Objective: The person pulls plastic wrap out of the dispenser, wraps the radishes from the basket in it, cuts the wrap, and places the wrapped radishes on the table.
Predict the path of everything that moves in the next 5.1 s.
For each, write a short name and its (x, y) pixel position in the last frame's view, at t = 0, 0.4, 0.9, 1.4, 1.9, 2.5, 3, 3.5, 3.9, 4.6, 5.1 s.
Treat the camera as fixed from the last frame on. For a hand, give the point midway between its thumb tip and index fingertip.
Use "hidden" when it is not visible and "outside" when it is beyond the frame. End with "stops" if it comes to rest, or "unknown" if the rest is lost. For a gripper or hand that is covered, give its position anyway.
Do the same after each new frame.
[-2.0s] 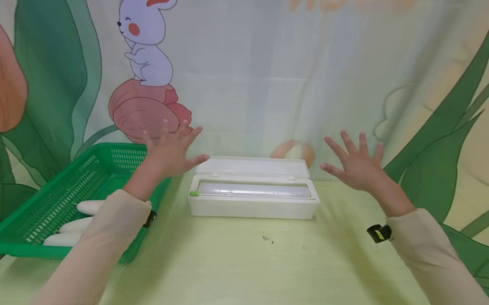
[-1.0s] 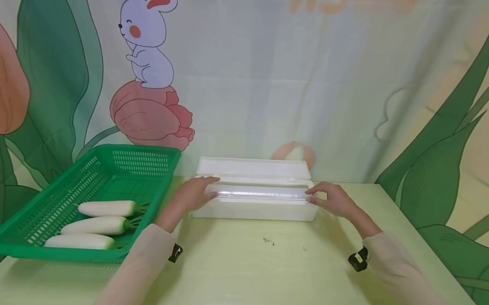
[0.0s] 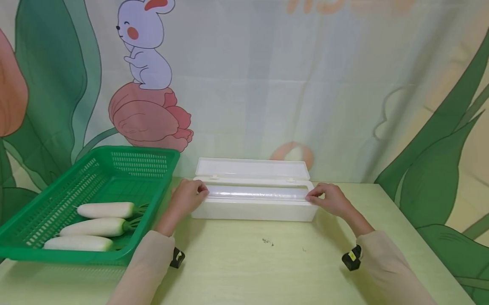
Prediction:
clear plastic wrap sheet: hidden hidden (258, 196) (259, 188) (260, 180) (261, 171) (263, 160) (266, 150) (267, 171) (266, 235) (263, 252)
left hand: (211, 190) (209, 187) (213, 189) (212, 180) (208, 166) (204, 147) (201, 128) (197, 111) (191, 147) (183, 261) (191, 287)
right hand: (302, 195) (303, 193) (303, 193) (305, 187) (313, 171) (324, 152) (334, 136) (347, 118) (366, 154) (374, 264) (351, 295)

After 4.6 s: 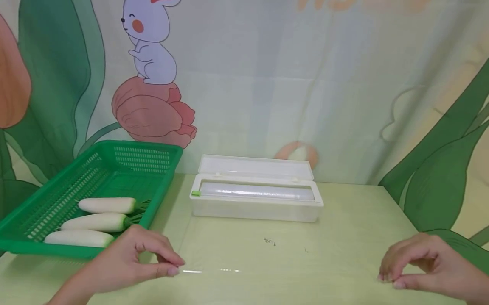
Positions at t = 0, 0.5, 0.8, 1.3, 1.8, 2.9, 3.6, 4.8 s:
clear plastic wrap sheet: (270, 237) (266, 254) (262, 258) (260, 258) (259, 258) (259, 259) (258, 260) (255, 259)
left hand: (185, 261) (192, 287) (194, 296) (198, 303) (200, 294) (195, 300) (197, 290) (196, 267)
right hand: (381, 271) (355, 301) outside outside (325, 304) (321, 301) (317, 291) (312, 286)

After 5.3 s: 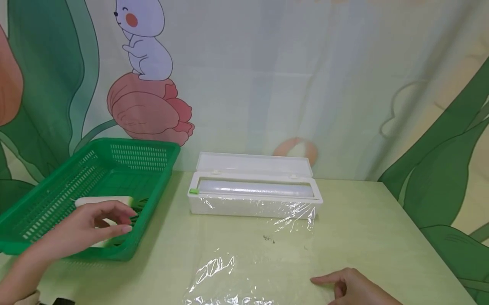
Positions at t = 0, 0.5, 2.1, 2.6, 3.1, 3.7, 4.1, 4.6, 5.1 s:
white radish with green stalks: (95, 243) (95, 243) hidden (82, 220) (81, 201) (161, 207) (232, 231) (259, 244) (255, 247)
left hand: (142, 217) (108, 220) unknown

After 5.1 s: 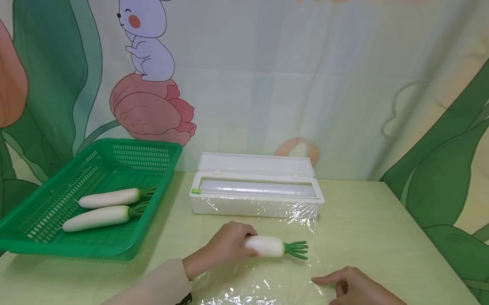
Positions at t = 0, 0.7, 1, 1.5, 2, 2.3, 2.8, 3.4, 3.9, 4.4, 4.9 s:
clear plastic wrap sheet: (256, 263) (256, 263) (256, 263) (256, 263) (256, 263) (256, 263) (256, 263) (256, 263) (260, 260) (262, 247) (263, 236)
left hand: (256, 239) (254, 242) (254, 241) (254, 242) (251, 242) (247, 240) (223, 258) (199, 289) (197, 290) (201, 259) (205, 222)
right hand: (313, 284) (312, 284) (312, 283) (312, 283) (312, 284) (312, 284) (312, 284) (318, 288) (323, 302) (330, 276) (324, 237)

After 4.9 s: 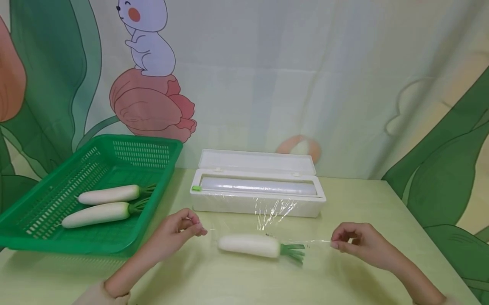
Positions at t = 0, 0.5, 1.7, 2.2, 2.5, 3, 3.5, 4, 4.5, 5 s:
clear plastic wrap sheet: (264, 236) (264, 230) (262, 228) (262, 226) stops
left hand: (205, 220) (214, 202) (212, 203) (209, 198) (211, 203) (214, 204) (214, 202) (217, 204) (215, 202) (207, 198)
right hand: (326, 237) (315, 215) (310, 210) (310, 204) (310, 206) (306, 208) (306, 207) (304, 208) (307, 206) (312, 202)

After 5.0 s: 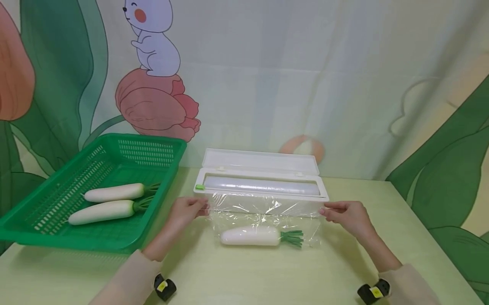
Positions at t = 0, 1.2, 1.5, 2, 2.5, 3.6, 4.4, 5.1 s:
small green slide cutter: (200, 187) (199, 187) (200, 188) (202, 189) (214, 190) (219, 189) (279, 194) (318, 198)
left hand: (210, 197) (204, 183) (205, 182) (204, 182) (203, 183) (205, 181) stops
right hand: (315, 202) (207, 181) (202, 183) (206, 186) (216, 186) (223, 188) (278, 192) (313, 196)

